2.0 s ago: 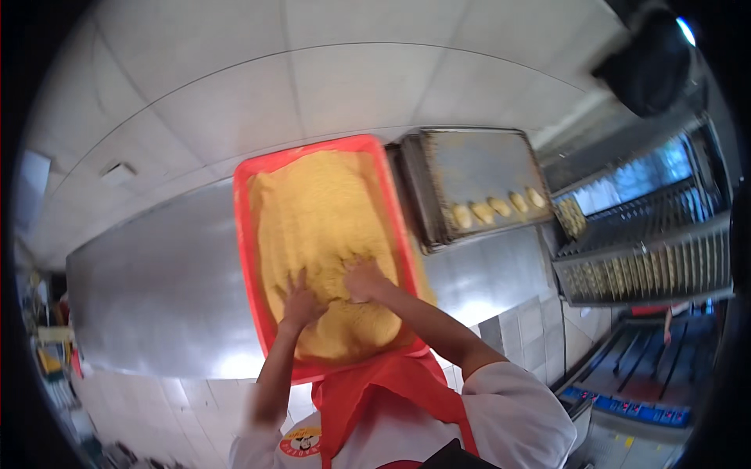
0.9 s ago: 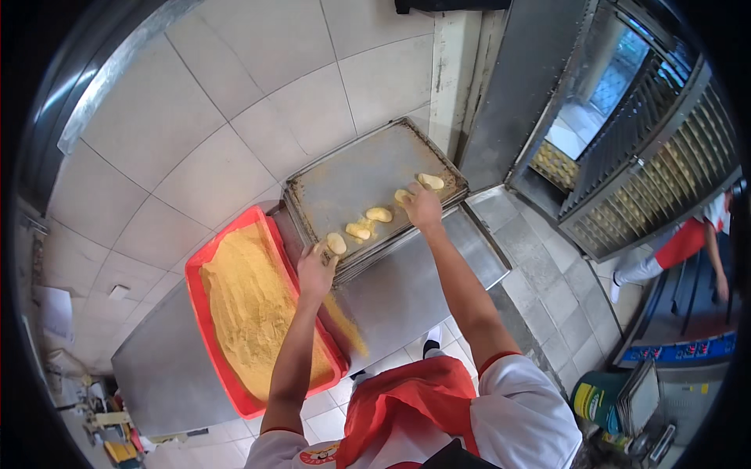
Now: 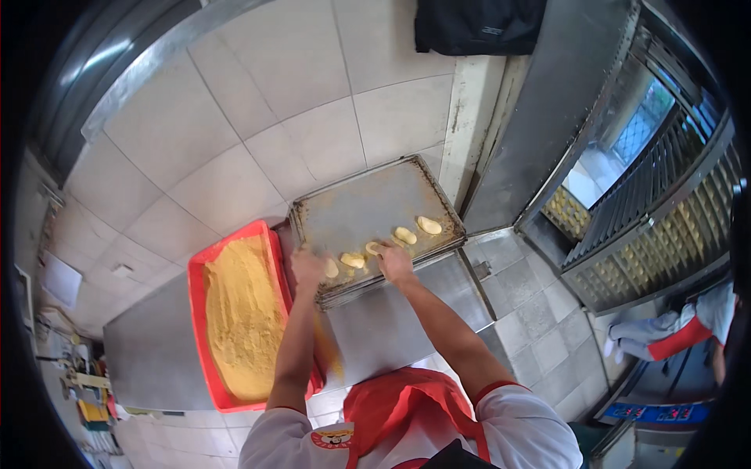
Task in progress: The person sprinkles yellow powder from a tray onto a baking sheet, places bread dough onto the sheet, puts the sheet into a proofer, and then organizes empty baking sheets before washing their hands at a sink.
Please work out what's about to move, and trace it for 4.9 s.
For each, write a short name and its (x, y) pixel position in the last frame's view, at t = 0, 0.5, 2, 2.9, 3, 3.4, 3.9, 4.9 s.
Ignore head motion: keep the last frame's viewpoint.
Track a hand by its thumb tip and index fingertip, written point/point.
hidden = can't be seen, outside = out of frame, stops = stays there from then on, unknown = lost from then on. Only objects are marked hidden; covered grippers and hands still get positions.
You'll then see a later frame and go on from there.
metal baking sheet with five dough rolls: (373, 223) (379, 230) (378, 226) (459, 282) (494, 284) (568, 299) (563, 273) (528, 263)
left hand: (331, 257)/(322, 247) (310, 257)/(304, 254) (332, 269)/(326, 280) (423, 238)/(420, 239) (453, 247)/(458, 245) (533, 289)/(540, 288) (537, 286)/(540, 284) (508, 281)/(508, 278)
right hand: (379, 257)/(375, 249) (387, 298)/(386, 300) (401, 264)/(401, 269) (500, 322)/(495, 311) (534, 324)/(529, 316) (638, 317)/(628, 306) (586, 378)/(581, 379) (572, 371)/(571, 374)

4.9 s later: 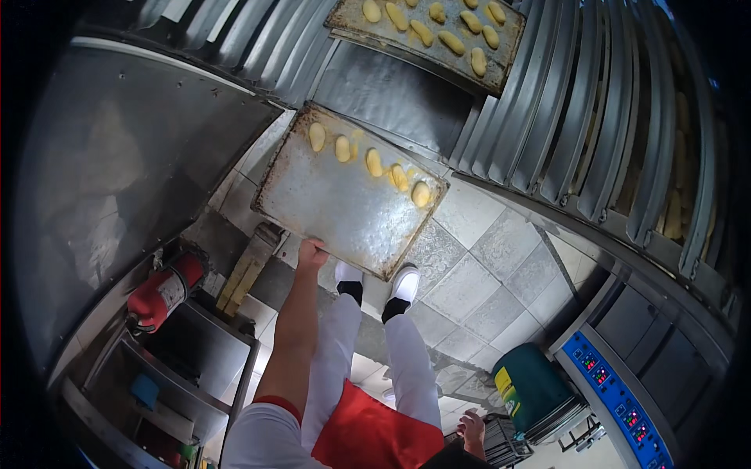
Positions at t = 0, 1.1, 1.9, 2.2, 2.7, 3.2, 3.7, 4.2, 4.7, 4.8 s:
metal baking sheet with five dough rolls: (350, 190) (401, 104) (403, 103) (403, 103) (403, 103) (403, 103) (403, 103) hidden hidden hidden
left hand: (321, 242)/(324, 225) (384, 145)/(381, 147) (290, 356)/(280, 334) (80, 363)/(82, 357) unknown
right hand: (463, 420)/(465, 413) (474, 417)/(457, 419) (504, 413)/(508, 402) (537, 386)/(536, 367) (531, 385)/(528, 370) (522, 399)/(518, 384) (490, 416)/(487, 404) (509, 413)/(505, 403) (563, 391)/(559, 380) (568, 388)/(564, 377)

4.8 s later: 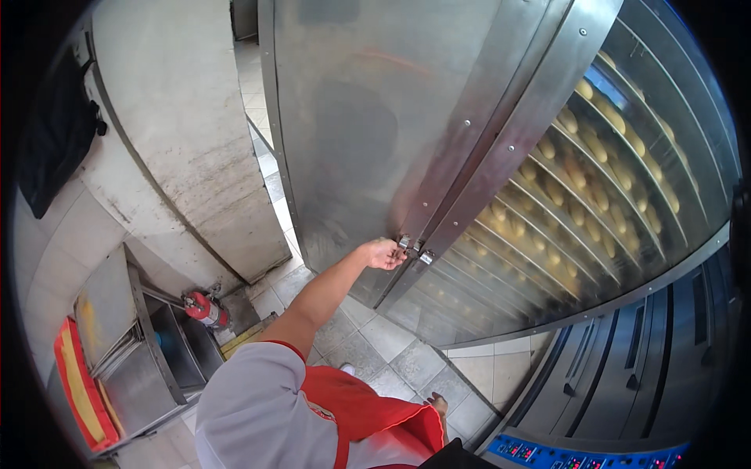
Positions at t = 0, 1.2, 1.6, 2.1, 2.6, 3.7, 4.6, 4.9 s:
solid steel proofer door: (381, 135) (378, 209) (357, 115) (340, 187) (332, 161) (382, 142) (60, 314) (60, 314)
left hand: (401, 249)/(404, 253) (409, 260)/(411, 237) (398, 255)/(395, 254) (364, 298)/(362, 287) (381, 283)/(390, 292) (397, 244)/(402, 246) outside (160, 460)/(165, 458)
right hand: (434, 395)/(432, 393) outside outside (427, 458)/(425, 457) (424, 360)/(425, 358) (453, 370)/(452, 369) (247, 352)/(253, 352) (153, 289)/(167, 287)

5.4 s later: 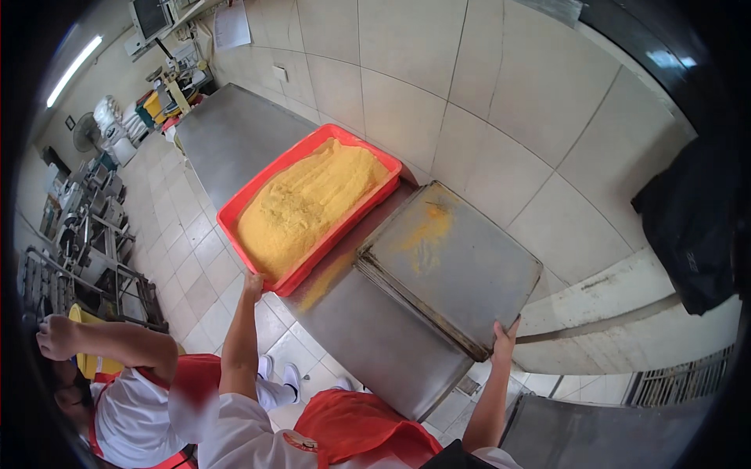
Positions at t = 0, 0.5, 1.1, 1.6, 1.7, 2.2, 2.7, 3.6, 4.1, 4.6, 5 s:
red plastic tub of yellow powder: (307, 206) (304, 216) (300, 208) (308, 210) (312, 213) (318, 222) (310, 209) (326, 227) (326, 227) hidden hidden
stack of empty baking sheets: (452, 267) (442, 261) (440, 251) (451, 263) (451, 263) (451, 263) (451, 263) (451, 263) (451, 263) hidden hidden
left hand: (269, 277)/(262, 265) (265, 301)/(256, 280) (352, 252)/(363, 231) (403, 190)/(414, 175) (388, 184)/(399, 167) (238, 224)/(225, 207) (329, 141)/(327, 126) (271, 192)/(274, 164) (303, 391)/(328, 375) outside outside
right hand: (498, 325)/(519, 312) (487, 315)/(505, 304) (437, 338)/(468, 342) (397, 382)/(421, 390) (394, 365)/(418, 372) (337, 314)/(362, 318) (301, 287)/(329, 294) (293, 268)/(319, 281) (313, 449)/(318, 460) (240, 429)/(240, 422) outside

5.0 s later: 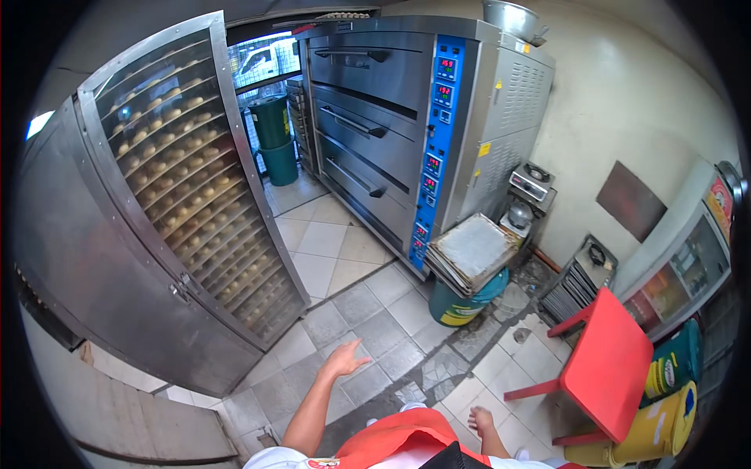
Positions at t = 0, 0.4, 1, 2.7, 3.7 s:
left hand: (370, 361)/(359, 340) (340, 310)/(331, 302) (333, 219)/(326, 219) (262, 189)/(259, 193) (219, 182)/(218, 185)
right hand: (473, 413)/(474, 411) (438, 364)/(440, 360) (379, 222)/(381, 224) (264, 182)/(266, 185) (250, 160)/(250, 162)

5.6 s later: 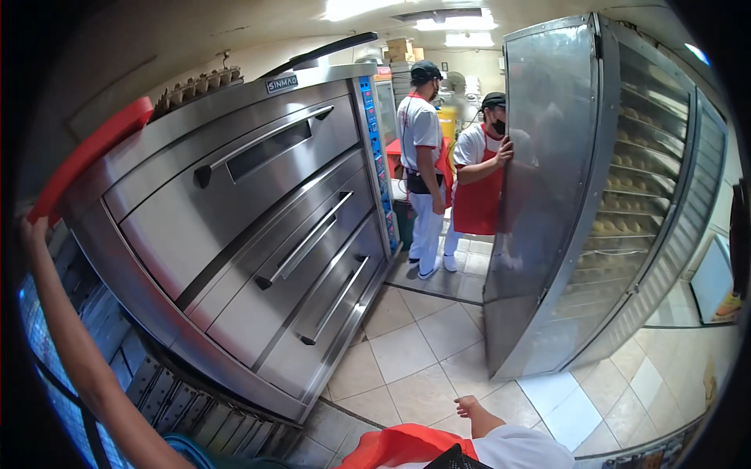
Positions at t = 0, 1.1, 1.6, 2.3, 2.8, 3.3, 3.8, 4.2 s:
red plastic lid: (88, 155) hidden hidden (399, 64) (433, 118) (463, 155) (487, 131) (517, 134)
right hand: (452, 402)/(454, 405) (509, 383)/(509, 386) (498, 357)/(495, 362) (479, 273)/(477, 276) (474, 232)/(472, 236) (479, 155)/(476, 158) (492, 126)/(495, 127) (512, 134)/(518, 135)

